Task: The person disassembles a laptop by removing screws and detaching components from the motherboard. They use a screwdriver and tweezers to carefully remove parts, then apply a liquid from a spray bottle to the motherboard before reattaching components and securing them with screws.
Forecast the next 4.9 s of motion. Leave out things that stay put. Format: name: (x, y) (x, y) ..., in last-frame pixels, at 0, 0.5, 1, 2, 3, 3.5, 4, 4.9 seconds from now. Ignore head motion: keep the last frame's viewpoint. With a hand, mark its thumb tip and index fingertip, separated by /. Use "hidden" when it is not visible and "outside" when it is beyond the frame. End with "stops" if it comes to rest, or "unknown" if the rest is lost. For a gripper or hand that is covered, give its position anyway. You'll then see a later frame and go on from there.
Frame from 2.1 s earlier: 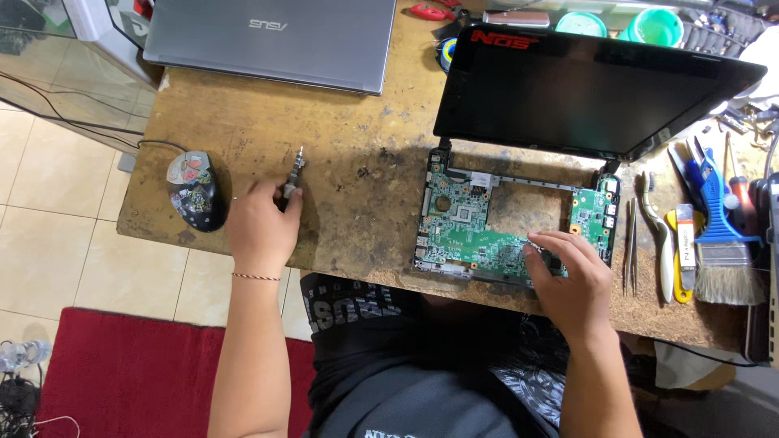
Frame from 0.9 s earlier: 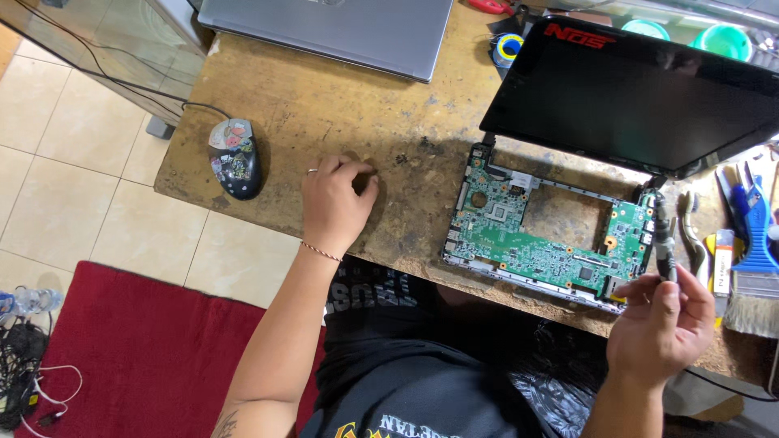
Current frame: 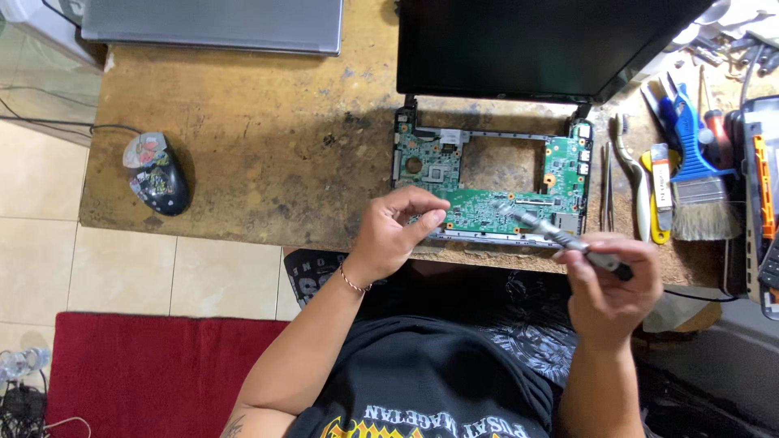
silver and black precision screwdriver: (567, 241) (529, 245) (530, 248) (472, 223) hidden hidden hidden hidden
left hand: (443, 215)/(447, 209) (455, 225)/(449, 213) (457, 240)/(452, 226) (401, 225)/(409, 220) (419, 233)/(415, 199) (444, 235)/(431, 173) (443, 246)/(434, 151) (396, 220)/(416, 199)
right hand: (572, 253)/(597, 252) (540, 254)/(566, 255) (541, 257)/(568, 257) (477, 228)/(481, 220) (421, 229)/(447, 221) (417, 223)/(431, 184) (424, 221)/(438, 189) (426, 214)/(440, 212)

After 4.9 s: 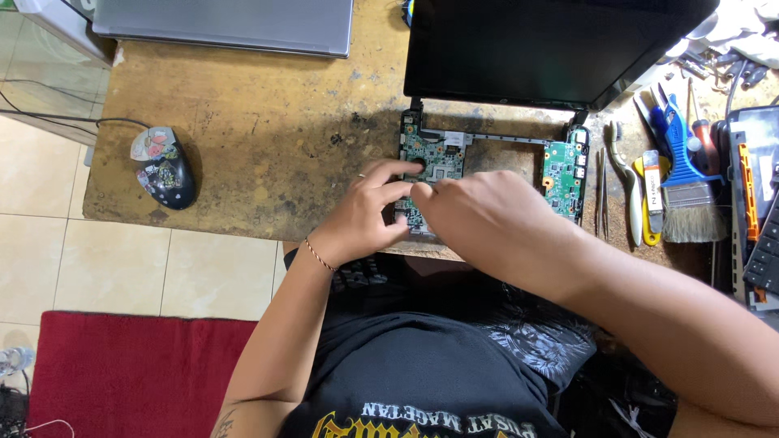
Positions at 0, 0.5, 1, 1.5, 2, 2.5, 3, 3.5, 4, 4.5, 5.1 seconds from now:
silver and black precision screwdriver: hidden hidden (492, 212) (589, 196) (582, 225) (573, 244) (573, 249) (581, 256) (623, 258) (679, 157) (653, 137)
left hand: (400, 217)/(421, 196) (347, 173)/(355, 167) (298, 153)/(306, 140) (313, 153)/(313, 153) (476, 214)/(478, 203) (496, 231)/(488, 216) (504, 244)/(495, 230) (510, 242)/(504, 229) (525, 238)/(533, 200) (561, 183)/(570, 150) (567, 183)/(567, 141)
right hand: (435, 209)/(447, 207) (438, 231)/(441, 213) (493, 226)/(506, 211) (605, 213)/(624, 213) (615, 238)/(625, 236) (581, 255)/(615, 253) (577, 258)/(617, 257) (588, 265)/(629, 263) (629, 274)/(668, 267) (662, 166)/(697, 150) (648, 148)/(675, 130)

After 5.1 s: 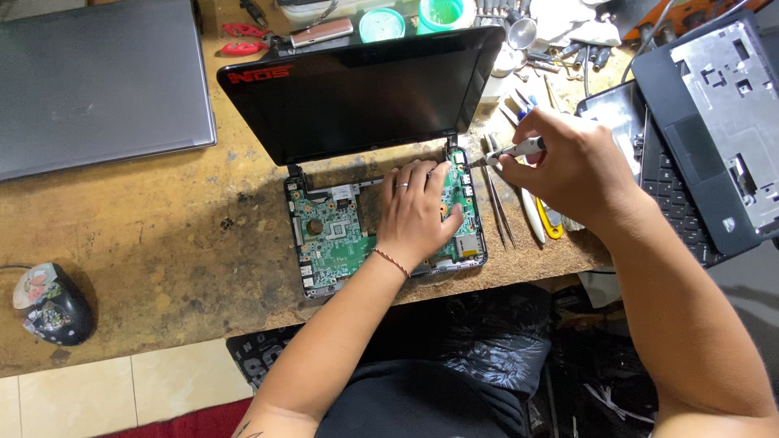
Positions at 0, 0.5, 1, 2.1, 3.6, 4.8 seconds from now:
silver and black precision screwdriver: (506, 153) (499, 150) (497, 150) (493, 148) (493, 146) (486, 152)
right hand: (506, 165)/(522, 142) (498, 159)/(507, 140) (496, 160)/(507, 141) (492, 158)/(504, 137) (486, 155)/(500, 135) (474, 148)/(509, 145)

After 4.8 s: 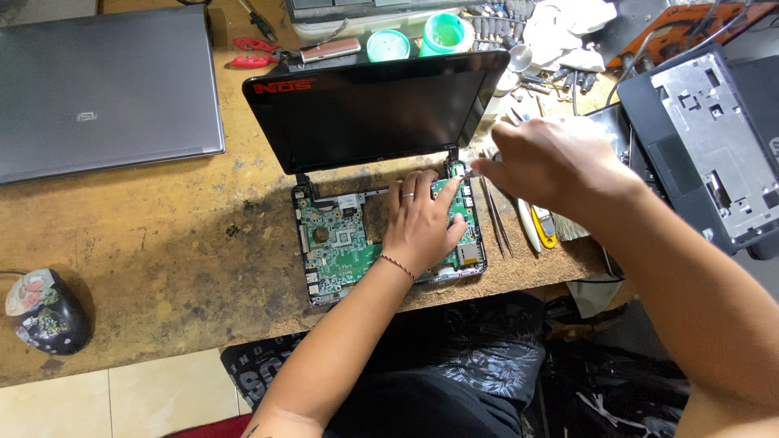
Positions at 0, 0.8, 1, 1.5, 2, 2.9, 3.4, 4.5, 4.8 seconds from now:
right hand: (478, 160)/(510, 158) (484, 148)/(482, 130) (480, 141)/(491, 139) (486, 146)/(504, 136) (485, 137)/(510, 144) (486, 139)/(511, 142) (477, 144)/(516, 158) (478, 166)/(509, 153) (479, 171)/(495, 159)

